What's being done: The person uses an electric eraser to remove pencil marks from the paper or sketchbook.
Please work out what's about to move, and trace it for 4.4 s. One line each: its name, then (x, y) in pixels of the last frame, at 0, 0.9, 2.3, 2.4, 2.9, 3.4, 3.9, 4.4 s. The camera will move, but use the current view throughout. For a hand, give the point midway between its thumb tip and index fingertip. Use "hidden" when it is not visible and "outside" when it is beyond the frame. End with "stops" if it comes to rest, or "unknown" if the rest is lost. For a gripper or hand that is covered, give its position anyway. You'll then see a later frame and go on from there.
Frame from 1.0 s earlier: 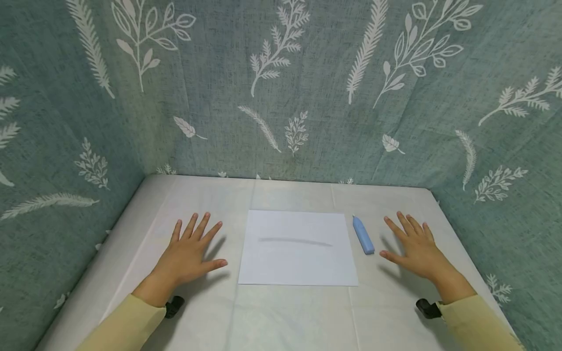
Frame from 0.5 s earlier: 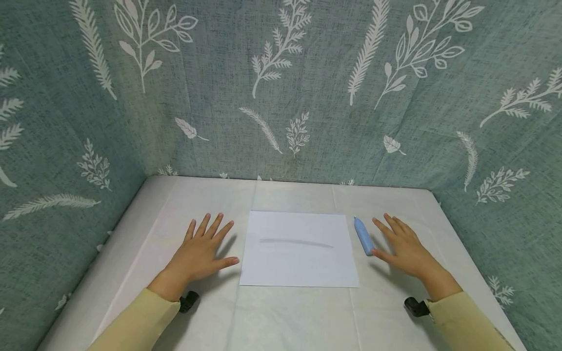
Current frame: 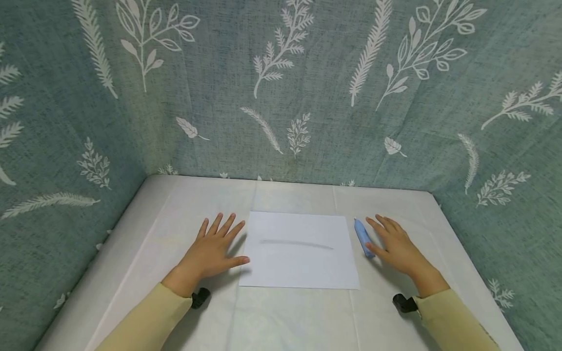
left hand: (240, 239) (250, 244) unknown

